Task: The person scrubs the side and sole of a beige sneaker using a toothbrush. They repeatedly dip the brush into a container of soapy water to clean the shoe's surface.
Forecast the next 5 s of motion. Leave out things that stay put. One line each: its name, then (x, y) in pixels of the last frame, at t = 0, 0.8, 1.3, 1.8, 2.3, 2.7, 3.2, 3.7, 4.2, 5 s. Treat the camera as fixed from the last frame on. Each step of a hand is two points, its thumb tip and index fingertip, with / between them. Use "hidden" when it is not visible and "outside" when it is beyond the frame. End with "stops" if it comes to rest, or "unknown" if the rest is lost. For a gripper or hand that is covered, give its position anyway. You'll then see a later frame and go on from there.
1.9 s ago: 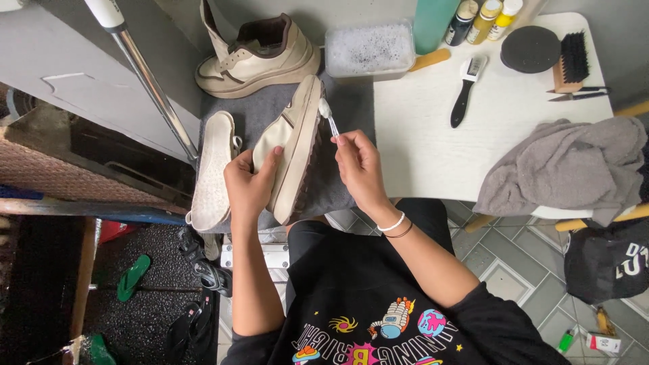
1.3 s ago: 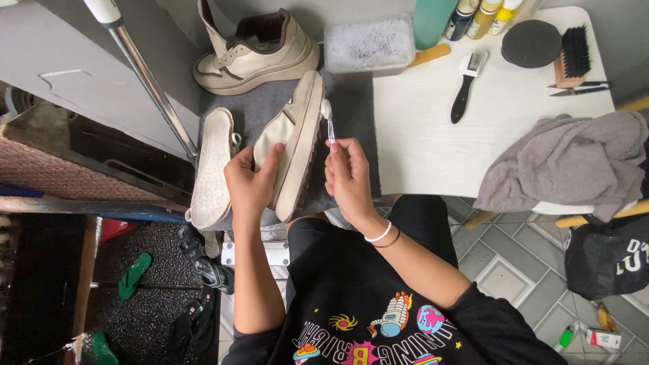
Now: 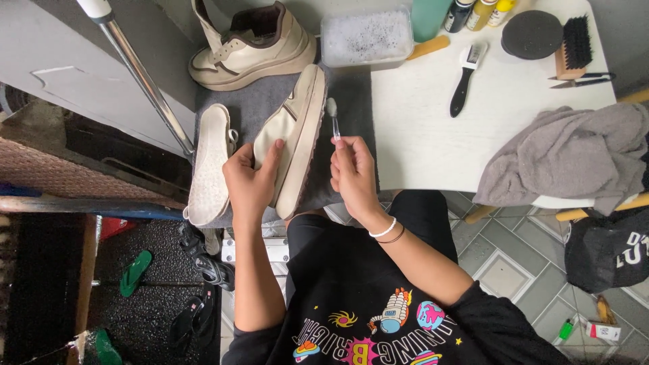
beige sneaker with brown trim: (291, 141) (291, 141) (294, 140) (301, 141) (302, 141) (305, 141) (307, 141) (312, 140) (314, 141) (317, 131)
clear toothbrush with white bristles: (337, 133) (340, 137) (437, 28) (389, 77) (375, 81) (373, 85) (394, 71) (418, 74) (419, 85) (375, 85)
left hand: (274, 144)/(270, 168) (275, 144)/(268, 170) (281, 143)/(252, 176) (283, 145)/(272, 173) (284, 146)/(272, 175) (287, 146)/(275, 175) (289, 145)/(278, 181) (294, 146)/(283, 175) (304, 148)/(285, 178) (307, 144)/(284, 169)
right hand: (338, 143)/(330, 145) (340, 149)/(333, 150) (442, 47)/(432, 54) (396, 86)/(393, 81) (380, 90)/(379, 86) (379, 96)/(375, 90) (408, 73)/(398, 83) (425, 86)/(426, 82) (427, 97)/(422, 97) (388, 86)/(382, 89)

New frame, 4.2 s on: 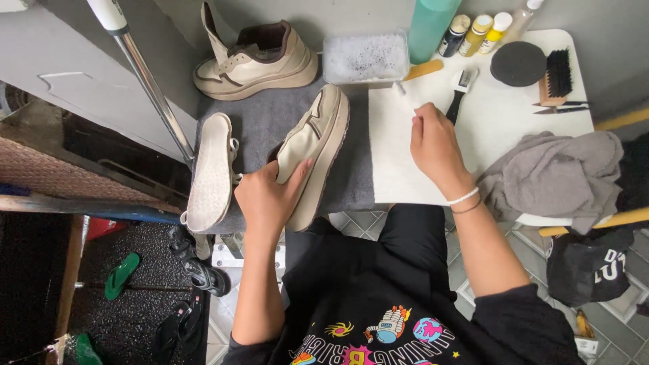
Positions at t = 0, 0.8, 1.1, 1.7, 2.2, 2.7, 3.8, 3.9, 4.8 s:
clear toothbrush with white bristles: (414, 105) (373, 105) (361, 126) (361, 112) (357, 128) (357, 125) (357, 125) (362, 108) (355, 126)
right hand: (420, 117)/(416, 117) (385, 106)/(380, 109) (373, 125)/(372, 131) (371, 116)/(373, 121) (368, 128)/(371, 134) (368, 127)/(373, 134) (366, 125)/(378, 134) (371, 110)/(378, 118) (363, 126)/(376, 137)

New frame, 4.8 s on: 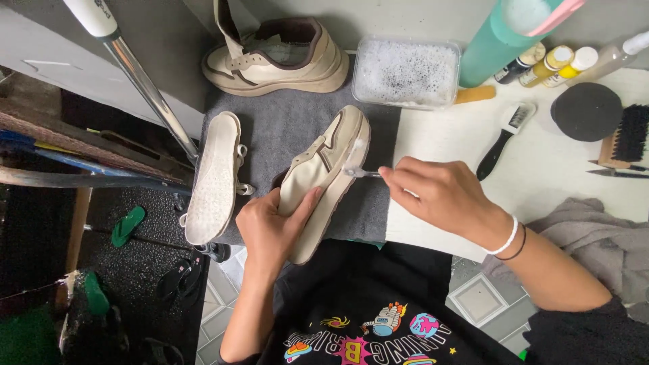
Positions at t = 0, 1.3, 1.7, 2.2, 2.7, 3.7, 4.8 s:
clear toothbrush with white bristles: (378, 174) (381, 167) (394, 141) (396, 135) (395, 142) (393, 145) (389, 151)
right hand: (388, 176)/(400, 192) (391, 168)/(406, 185) (404, 145)/(410, 160) (404, 143)/(407, 152) (404, 151)/(405, 158) (402, 146)/(415, 167) (398, 155)/(411, 172)

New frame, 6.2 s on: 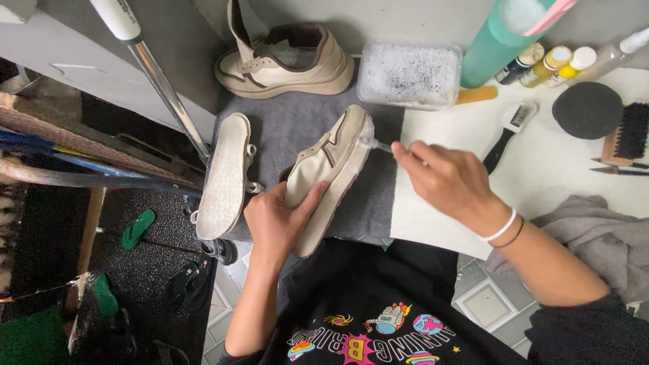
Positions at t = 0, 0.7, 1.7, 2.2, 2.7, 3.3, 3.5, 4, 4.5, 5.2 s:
clear toothbrush with white bristles: (390, 149) (377, 178) (379, 173) (362, 209) (361, 208) (373, 190) (377, 173) (387, 144) (405, 113) (399, 115)
right hand: (411, 154)/(399, 154) (400, 179)/(388, 184) (400, 175)/(388, 177) (381, 213)/(369, 212) (379, 209)/(367, 212) (389, 192)/(378, 195) (390, 176)/(381, 179) (393, 148)/(393, 159) (409, 121)/(409, 124) (405, 129)/(398, 127)

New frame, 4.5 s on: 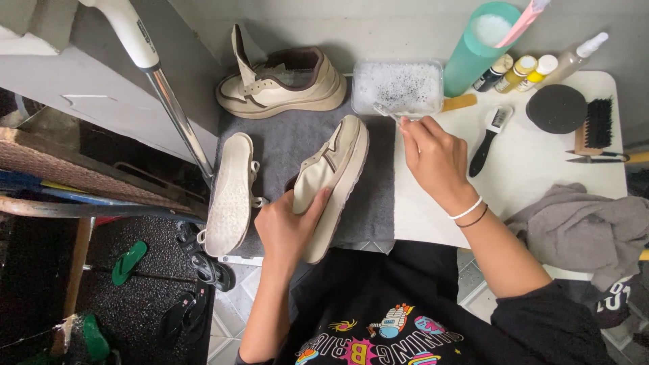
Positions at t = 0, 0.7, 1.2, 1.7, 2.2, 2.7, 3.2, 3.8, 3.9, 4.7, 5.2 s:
beige sneaker with brown trim: (331, 185) (330, 184) (328, 184) (327, 185) (326, 184) (326, 184) (326, 183) (316, 181) (312, 180) stops
clear toothbrush with white bristles: (400, 120) (393, 123) (393, 131) (383, 126) (379, 141) (376, 136) (388, 130) (393, 128) (384, 128) (364, 141) (356, 141)
left hand: (324, 193)/(304, 212) (324, 191)/(303, 215) (322, 191)/(301, 216) (321, 190)/(299, 216) (321, 191)/(299, 216) (321, 191)/(299, 216) (320, 190)/(299, 213) (310, 188)/(295, 210) (307, 188)/(293, 206) stops
right hand: (403, 127)/(403, 130) (400, 135)/(393, 134) (394, 148)/(393, 140) (392, 145)/(385, 131) (386, 152)/(381, 143) (382, 151)/(377, 147) (396, 136)/(391, 131) (402, 141)/(396, 137) (391, 139)/(385, 132) (367, 153)/(362, 149) (363, 153)/(359, 151)

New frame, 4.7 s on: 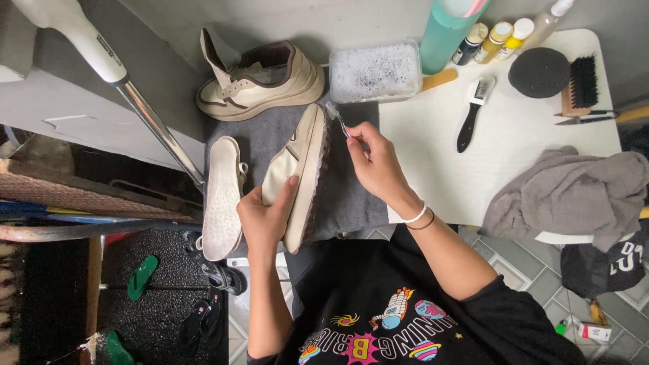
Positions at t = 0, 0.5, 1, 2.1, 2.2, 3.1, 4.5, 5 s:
clear toothbrush with white bristles: (345, 130) (335, 130) (334, 153) (338, 167) (334, 167) (337, 166) (339, 195) (340, 192)
right hand: (348, 142)/(344, 138) (344, 141)/(340, 140) (338, 170)/(332, 163) (339, 183)/(333, 175) (334, 188)/(329, 181) (342, 187)/(338, 180) (344, 200)/(345, 203) (346, 209)/(340, 205)

